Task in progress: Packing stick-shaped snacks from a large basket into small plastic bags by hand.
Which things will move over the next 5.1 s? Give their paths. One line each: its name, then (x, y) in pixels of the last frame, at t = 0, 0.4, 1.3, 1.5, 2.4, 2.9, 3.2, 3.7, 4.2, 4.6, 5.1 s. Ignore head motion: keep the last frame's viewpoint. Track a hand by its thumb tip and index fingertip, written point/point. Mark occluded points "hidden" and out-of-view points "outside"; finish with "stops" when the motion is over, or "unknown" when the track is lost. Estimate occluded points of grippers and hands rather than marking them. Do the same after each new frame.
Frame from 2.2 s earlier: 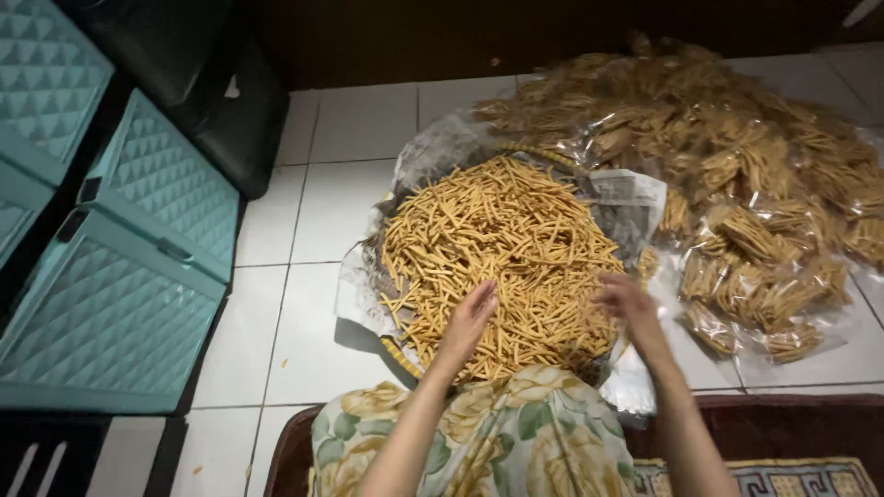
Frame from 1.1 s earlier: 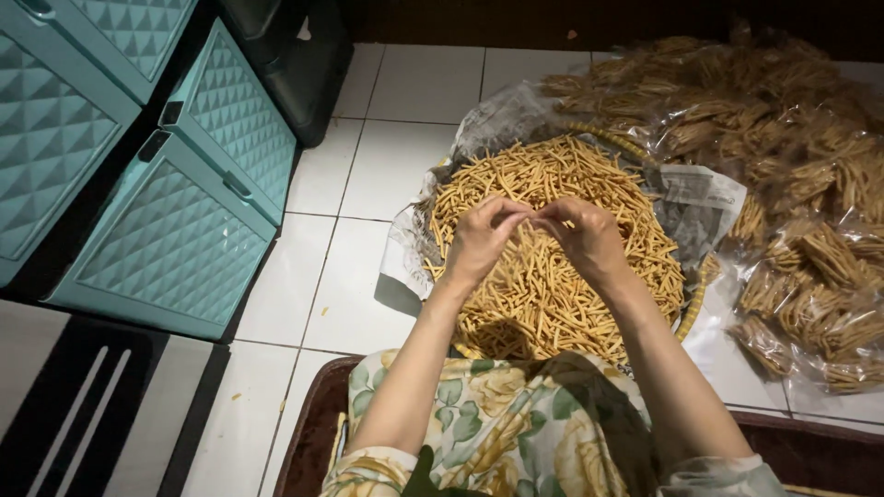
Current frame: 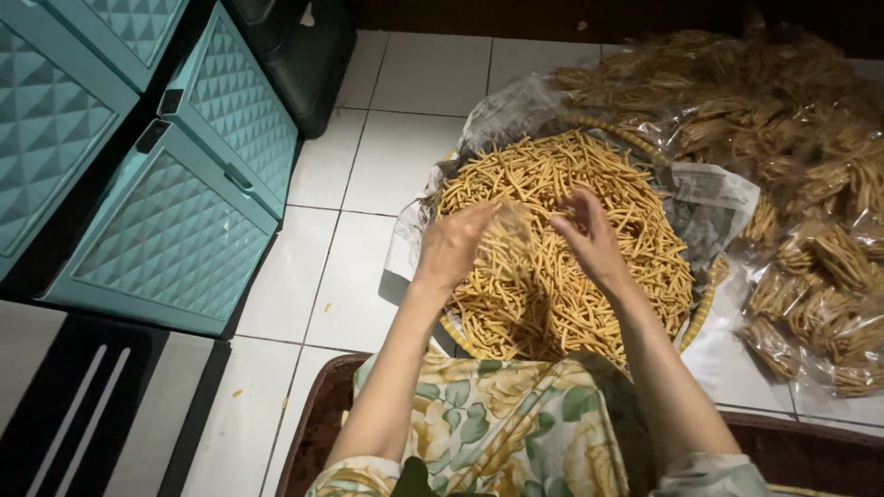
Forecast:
small clear plastic bag: (507, 237) (482, 219) (487, 225) (486, 229) (492, 237) (488, 242) (493, 241) (475, 239) (502, 247) (516, 241) (505, 245)
handful of snack sticks: hidden hidden hidden hidden (528, 293) (527, 291) (528, 290) (531, 281) (525, 281) (539, 269) (535, 267)
left hand: (487, 225)/(499, 216) (472, 238)/(468, 212) (479, 244)/(474, 221) (478, 248)/(472, 223) (486, 253)/(481, 228) (481, 258)/(476, 234) (485, 259)/(482, 234) (472, 254)/(455, 233) (516, 262)/(515, 252) (534, 271)/(523, 221) (511, 264)/(503, 245)
right hand: (547, 222)/(570, 190) (500, 259)/(548, 268) (515, 288)/(545, 253) (528, 294)/(553, 257) (516, 311)/(535, 258) (521, 304)/(533, 256) (524, 300)/(537, 258) (528, 272)/(528, 257) (523, 268)/(524, 262) (533, 254)/(537, 247) (521, 271)/(520, 260)

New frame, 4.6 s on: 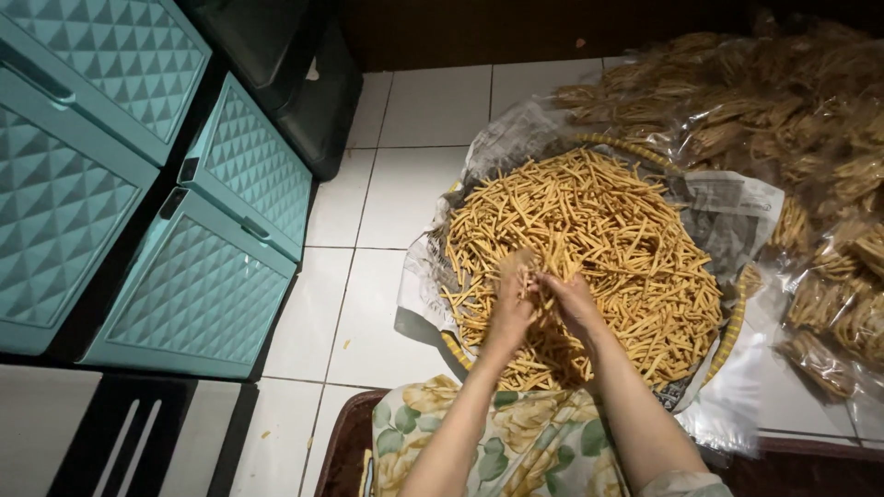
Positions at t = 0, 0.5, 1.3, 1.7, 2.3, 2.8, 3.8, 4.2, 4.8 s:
small clear plastic bag: (515, 269) (512, 271) (520, 271) (506, 269) (495, 254) (523, 263) (555, 292) (548, 283) (514, 262)
handful of snack sticks: (548, 293) (541, 293) (546, 297) (537, 295) (518, 298) (534, 310) (566, 341) (566, 348) (531, 315)
left hand: (535, 299)/(522, 248) (519, 290)/(509, 271) (536, 299)/(527, 279) (503, 275)/(502, 272) (487, 260)/(498, 253) (530, 277)/(535, 276) (567, 309)/(582, 318) (570, 305)/(568, 303) (510, 280)/(517, 264)
right hand: (539, 278)/(545, 271) (525, 298)/(526, 286) (533, 294)/(541, 281) (526, 289)/(534, 273) (515, 330)/(514, 310) (530, 330)/(529, 310) (567, 361)/(568, 347) (548, 372)/(545, 355) (511, 344)/(519, 321)

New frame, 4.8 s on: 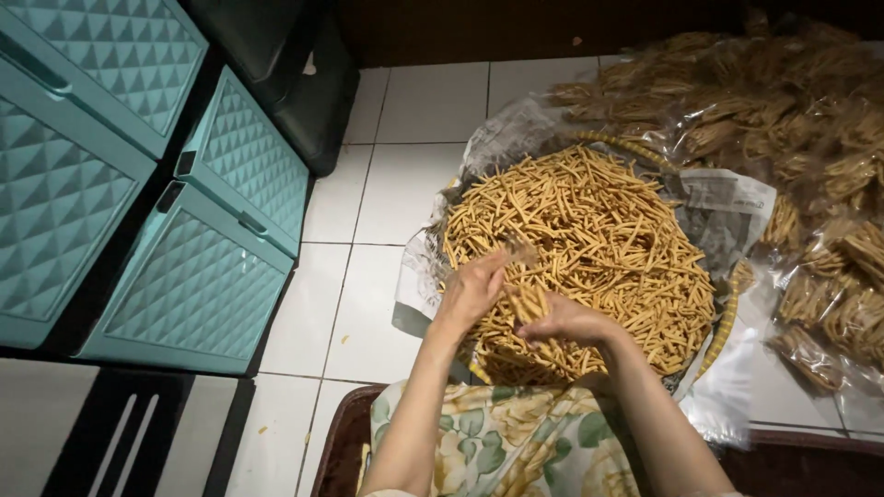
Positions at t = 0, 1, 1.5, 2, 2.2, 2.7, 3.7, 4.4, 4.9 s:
small clear plastic bag: (514, 257) (517, 294) (524, 294) (525, 291) (531, 290) (526, 288) (522, 282) (507, 283) (513, 282)
handful of snack sticks: (530, 309) (531, 334) (537, 327) (539, 323) (540, 318) (537, 316) (540, 315) (528, 309) (528, 298)
left hand: (510, 274)/(517, 258) (505, 300)/(520, 291) (512, 307)/(535, 283) (520, 309)/(540, 286) (520, 312)/(534, 288) (520, 297)/(525, 284) (522, 310)/(534, 286) (529, 314)/(535, 302) (529, 324)/(540, 310)
right hand: (511, 337)/(518, 315) (512, 357)/(510, 347) (524, 329)/(514, 315) (524, 324)/(516, 307) (524, 317)/(524, 307) (519, 319)/(525, 312) (525, 314)/(530, 310) (518, 353)/(520, 323) (524, 326)/(524, 302)

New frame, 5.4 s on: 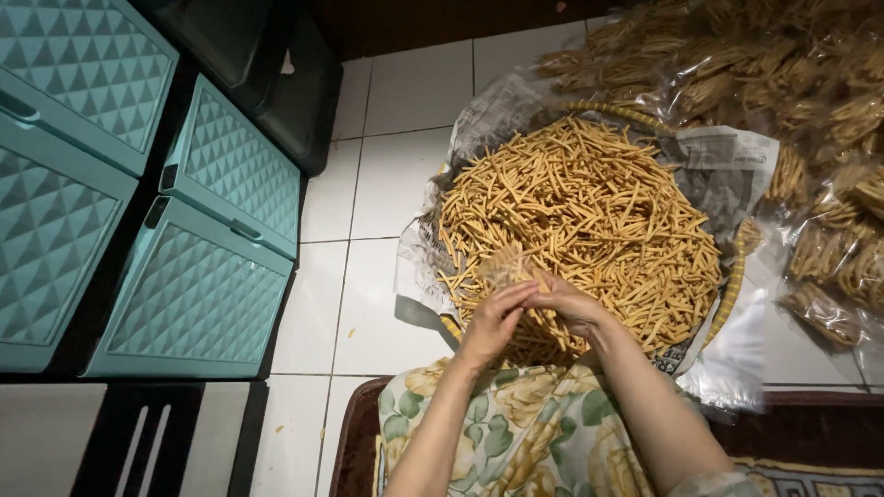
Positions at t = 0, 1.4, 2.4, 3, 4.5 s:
small clear plastic bag: (507, 271) (494, 290) (451, 265) (469, 268) (547, 283)
few snack sticks: hidden hidden hidden (586, 295) (573, 227)
left hand: (522, 312)/(539, 290) (521, 325)/(505, 325) (472, 296)/(471, 275) (484, 303)/(481, 279) (534, 337)/(526, 297)
right hand: (520, 304)/(516, 274) (492, 241)/(485, 250) (552, 324)/(548, 307) (580, 300)/(579, 292) (566, 232)/(571, 211)

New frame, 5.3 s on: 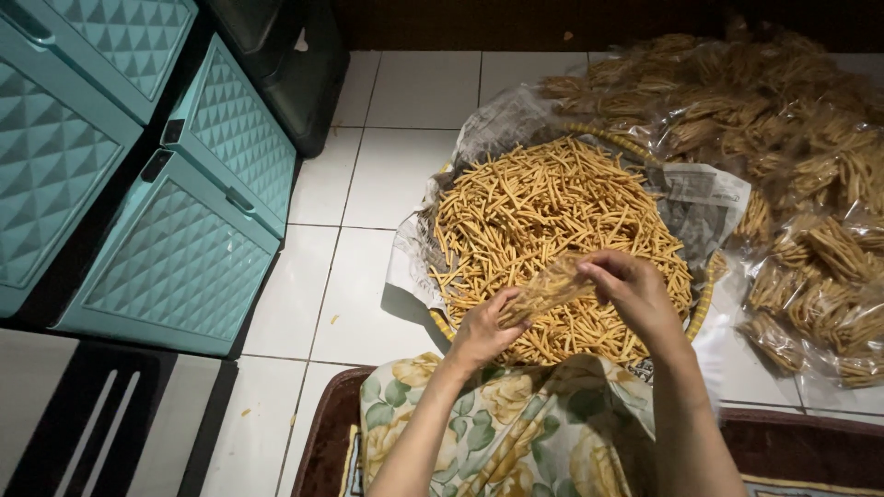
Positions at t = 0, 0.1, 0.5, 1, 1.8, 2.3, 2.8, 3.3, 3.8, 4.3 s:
small clear plastic bag: (543, 291) (540, 297) (527, 313) (537, 316) (533, 319) (536, 319) (523, 331) (525, 326) (529, 329) (523, 335)
left hand: (532, 328)/(527, 295) (532, 333)/(531, 298) (536, 340)/(528, 305) (538, 351)/(540, 314) (533, 348)/(543, 315) (532, 320)/(548, 309) (537, 336)/(542, 306) (529, 336)/(535, 309) (536, 336)/(546, 314) (542, 331)/(550, 310)
right hand: (585, 272)/(580, 272) (575, 275)/(572, 273) (550, 296)/(539, 291) (593, 273)/(577, 269) (568, 277)/(557, 268) (569, 275)/(564, 277) (546, 298)/(539, 296) (566, 303)/(549, 292) (569, 286)/(553, 291) (566, 301)/(552, 302)

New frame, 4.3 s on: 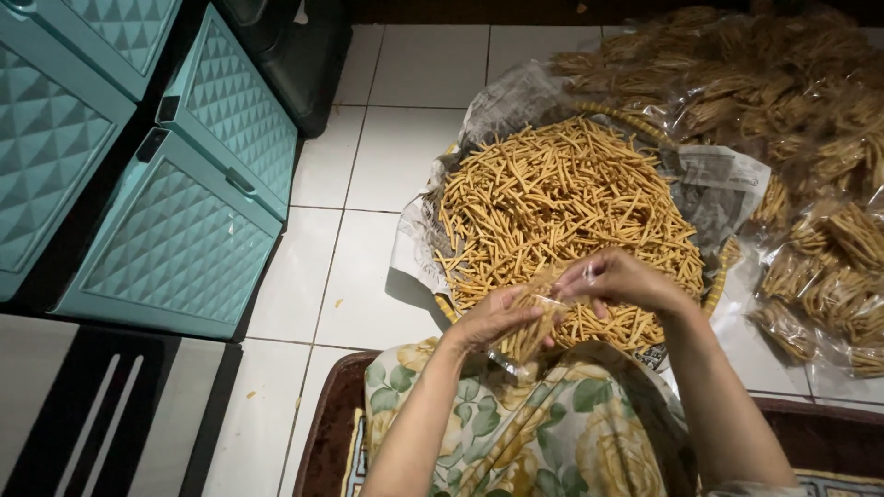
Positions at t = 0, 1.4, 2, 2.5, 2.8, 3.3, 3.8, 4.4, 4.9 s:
small clear plastic bag: (528, 324) (527, 280) (497, 274) (497, 279) (505, 286) (534, 289) (545, 300) (551, 309) (538, 328)
small pinch of snack sticks: hidden hidden hidden (574, 286) (582, 279) (616, 249) (578, 284) (565, 283) hidden
left hand: (548, 321)/(556, 299) (529, 321)/(526, 278) (510, 307)/(502, 273) (518, 318)/(511, 279) (522, 325)/(513, 285) (527, 338)/(522, 296) (537, 338)/(536, 295) (542, 347)/(542, 305) (536, 363)/(541, 313)
right hand: (572, 290)/(558, 291) (592, 225)/(581, 201) (551, 320)/(548, 311) (578, 291)/(574, 284) (591, 286)/(592, 276) (633, 260)/(628, 242) (596, 291)/(589, 281) (577, 280)/(568, 275) (571, 308)/(559, 302)

